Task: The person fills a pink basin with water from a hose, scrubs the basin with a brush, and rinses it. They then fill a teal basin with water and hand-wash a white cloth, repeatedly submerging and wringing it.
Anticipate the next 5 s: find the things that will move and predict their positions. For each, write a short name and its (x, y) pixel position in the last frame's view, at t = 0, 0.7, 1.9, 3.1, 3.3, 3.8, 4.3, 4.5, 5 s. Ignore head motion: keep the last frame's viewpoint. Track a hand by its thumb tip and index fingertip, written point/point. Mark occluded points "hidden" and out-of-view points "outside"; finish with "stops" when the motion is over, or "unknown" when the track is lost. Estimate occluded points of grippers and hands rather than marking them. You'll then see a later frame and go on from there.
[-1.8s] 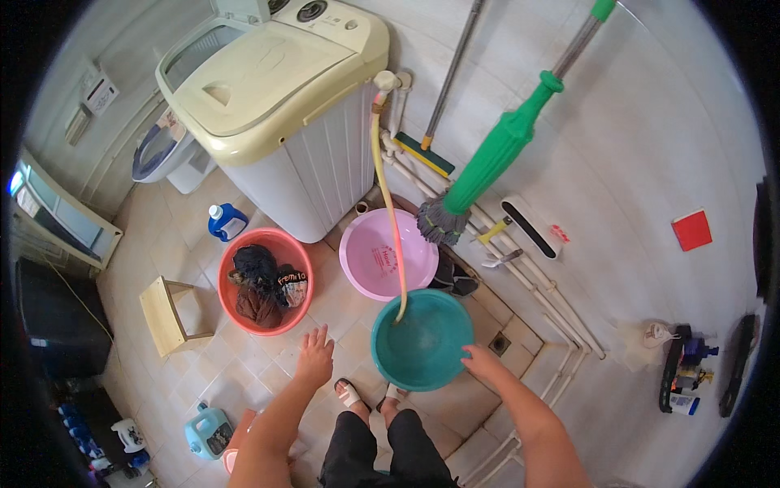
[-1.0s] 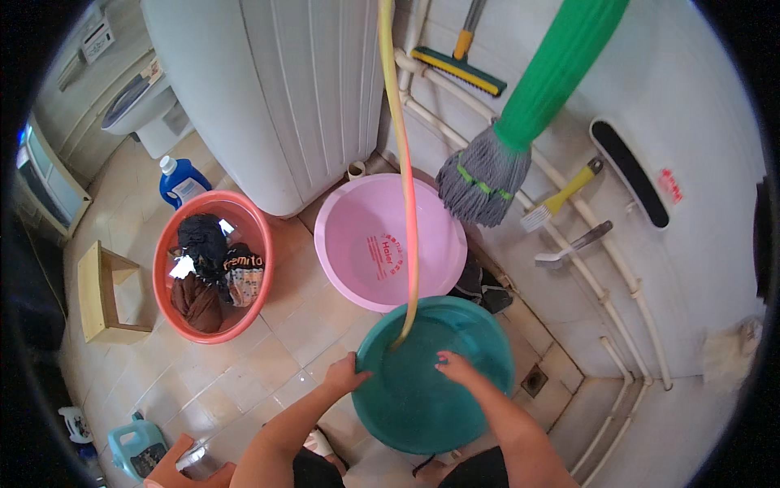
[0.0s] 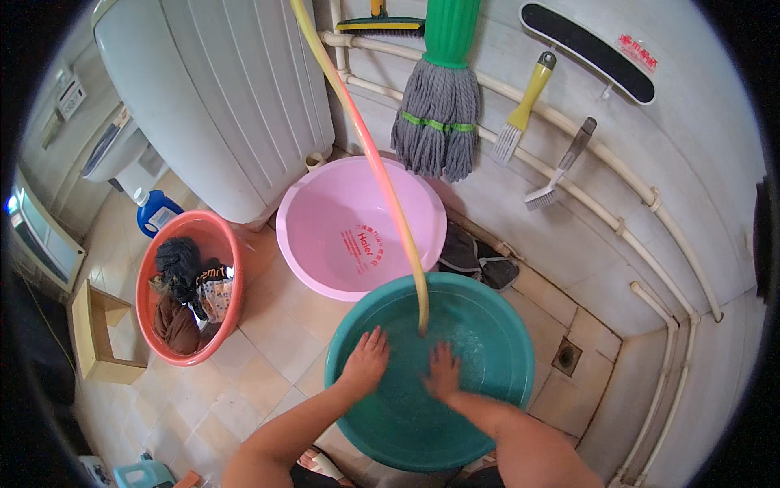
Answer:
yellow and pink hose: (375, 161) (375, 161) (323, 171) (278, 175) (296, 182) (361, 198) (409, 227) (395, 233) (394, 256)
left hand: (380, 362)/(385, 343) (376, 376)/(379, 362) (398, 294)/(395, 278) (385, 292)/(370, 280) (404, 301)/(389, 286) (448, 330)/(437, 312) (456, 351)/(448, 330) (446, 351)/(439, 330) (414, 364)/(425, 348)
right hand: (422, 372)/(431, 350) (426, 362)/(427, 339) (447, 341)/(452, 330) (457, 341)/(453, 331) (483, 333)/(476, 333) (520, 317)/(512, 315) (504, 329)/(494, 328) (482, 346)/(471, 351) (441, 370)/(442, 372)

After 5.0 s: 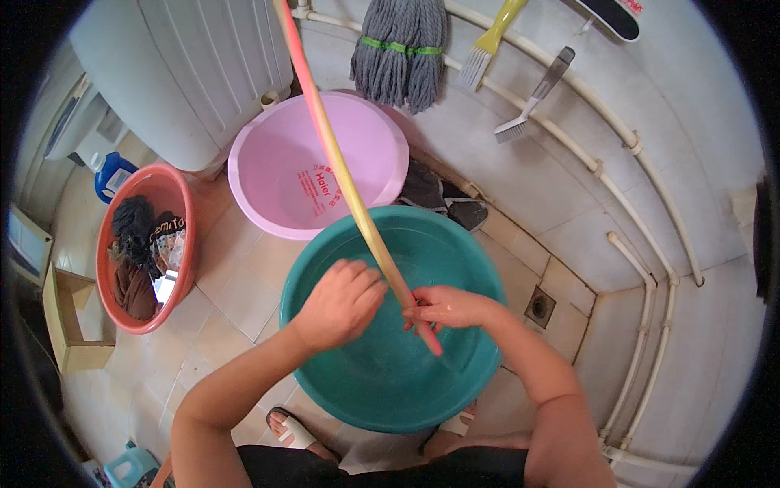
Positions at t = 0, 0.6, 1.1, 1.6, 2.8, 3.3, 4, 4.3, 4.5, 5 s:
yellow and pink hose: (338, 165) (340, 187) (316, 188) (311, 180) (405, 82) (385, 90) (329, 125) (347, 118) (339, 115) (280, 58)
left hand: (374, 307)/(384, 288) (361, 368)/(361, 361) (351, 364)/(356, 358) (340, 340)/(342, 332) (313, 286)/(319, 253) (326, 312)/(331, 289) (373, 317)/(373, 281) (385, 343)/(390, 323) (365, 298)/(377, 282) (313, 282)/(299, 249)
right hand: (405, 314)/(407, 317) (373, 311)/(372, 313) (334, 324)/(331, 319) (317, 320)/(314, 311) (424, 198)/(425, 192) (380, 228)/(383, 219) (385, 276)/(384, 264) (394, 278)/(393, 264) (387, 303)/(386, 292) (369, 348)/(360, 325)

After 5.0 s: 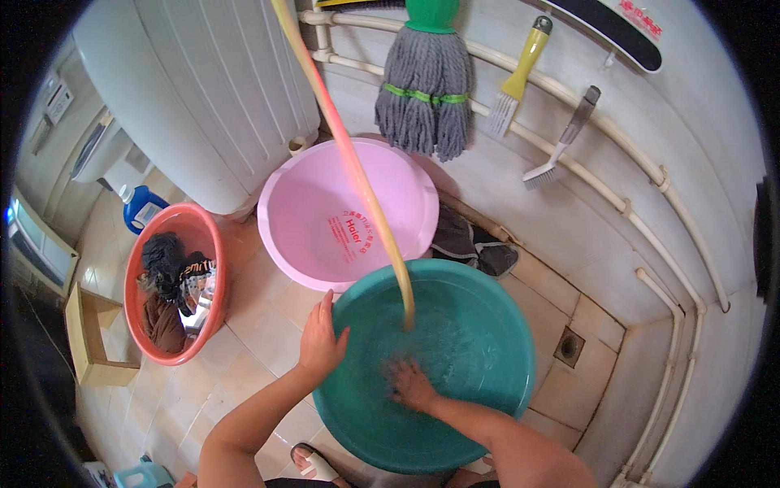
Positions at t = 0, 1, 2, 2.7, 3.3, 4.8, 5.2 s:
red basin of dark clothes: (174, 284) (174, 284) (179, 286) (186, 295) stops
left hand: (344, 330)/(331, 298) (274, 326)/(262, 307) (221, 328)/(220, 324) (235, 347)/(233, 340) (246, 333)/(232, 326) (246, 365)/(218, 338) (246, 435)/(219, 421)
right hand: (397, 390)/(389, 369) (404, 389)/(396, 377) (405, 374)/(398, 364) (400, 373)/(392, 364) (359, 357)/(374, 350) (349, 362)/(338, 333) (321, 370)/(303, 348)

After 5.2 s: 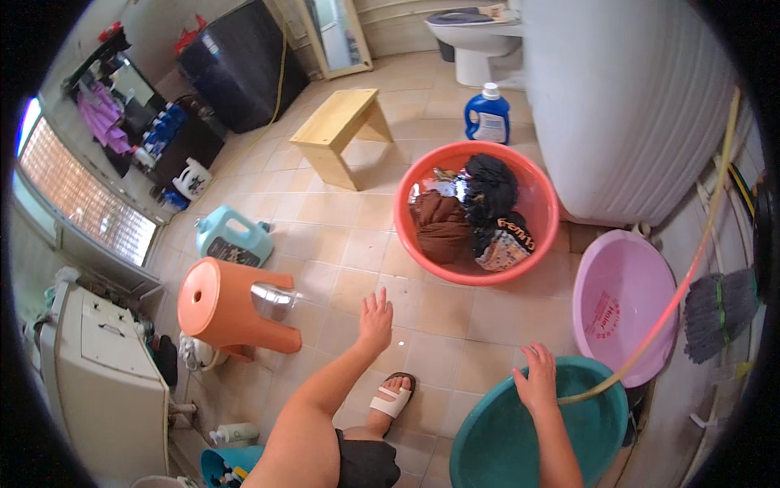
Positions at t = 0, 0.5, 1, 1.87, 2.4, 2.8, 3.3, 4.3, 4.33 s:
orange plastic stool: (228, 307) (228, 307) (228, 307) (249, 288) (298, 216) stops
cream basin with white and blue clothes: (199, 354) (199, 354) (199, 354) (199, 354) (199, 354) (201, 335) (218, 338) (413, 332) (415, 331)
left hand: (388, 329)/(386, 301) (306, 363)/(289, 332) (268, 387)/(239, 363) (232, 306)/(217, 315) (254, 320)/(234, 317) (239, 344)/(226, 339) (247, 357)/(243, 350) (420, 393)/(429, 387) (422, 392)/(430, 387)
right hand: (514, 374)/(524, 351) (507, 363)/(517, 344) (511, 356)/(518, 334) (524, 362)/(529, 345) (480, 347)/(478, 319) (470, 342)/(469, 316) (454, 357)/(455, 335) (473, 378)/(487, 350) (471, 377)/(486, 348)

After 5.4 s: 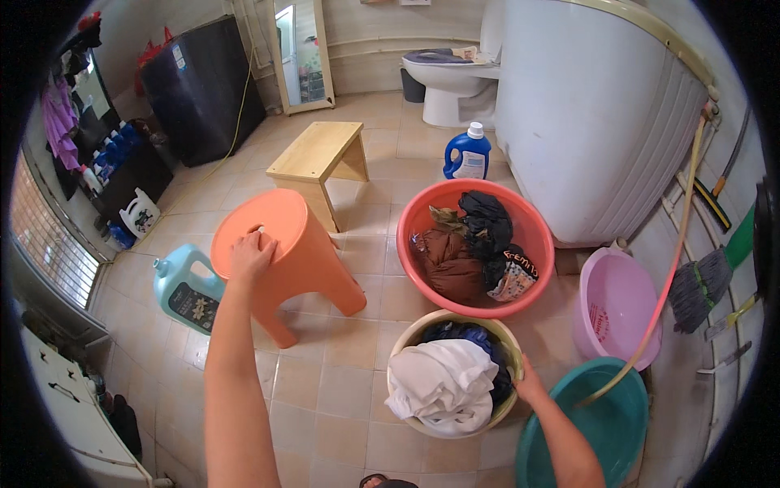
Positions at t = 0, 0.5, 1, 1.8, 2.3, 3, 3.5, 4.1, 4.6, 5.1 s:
orange plastic stool: (280, 259) (286, 318) (289, 326) (327, 293) (326, 292) (325, 293) (332, 295) stops
cream basin with white and blue clothes: (455, 373) (454, 374) (485, 375) (477, 372) stops
left hand: (274, 242)/(260, 236) (286, 300)/(266, 306) (292, 307)/(272, 322) (348, 281)/(320, 284) (346, 279)/(322, 283) (340, 278)/(325, 281) (344, 281)/(328, 283) stops
right hand: (514, 382)/(525, 352) (515, 381)/(526, 352) (537, 341)/(531, 321) (466, 303)/(472, 286) (453, 280)/(450, 289) (361, 263)/(369, 229) (371, 237)/(378, 225) (383, 259)/(388, 249) (384, 267)/(389, 262) (382, 257)/(397, 259)

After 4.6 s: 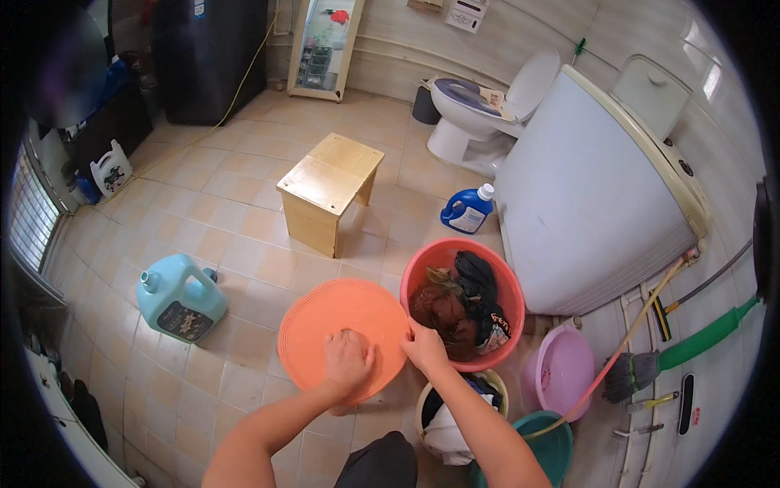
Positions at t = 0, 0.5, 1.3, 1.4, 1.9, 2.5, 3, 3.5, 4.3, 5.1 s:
left hand: (374, 346)/(357, 344) (373, 344)/(356, 342) (373, 343)/(355, 340) (371, 343)/(354, 340) (371, 342)/(353, 342) (316, 340)/(304, 332) (299, 348)/(279, 337) stops
right hand: (405, 334)/(407, 326) (405, 324)/(413, 323) (404, 328)/(411, 322) (400, 314)/(411, 312) (428, 334)/(427, 336) (312, 332)/(303, 309) (300, 340)/(292, 314) (324, 301)/(329, 276) (322, 298)/(329, 277) (362, 276)/(365, 267)

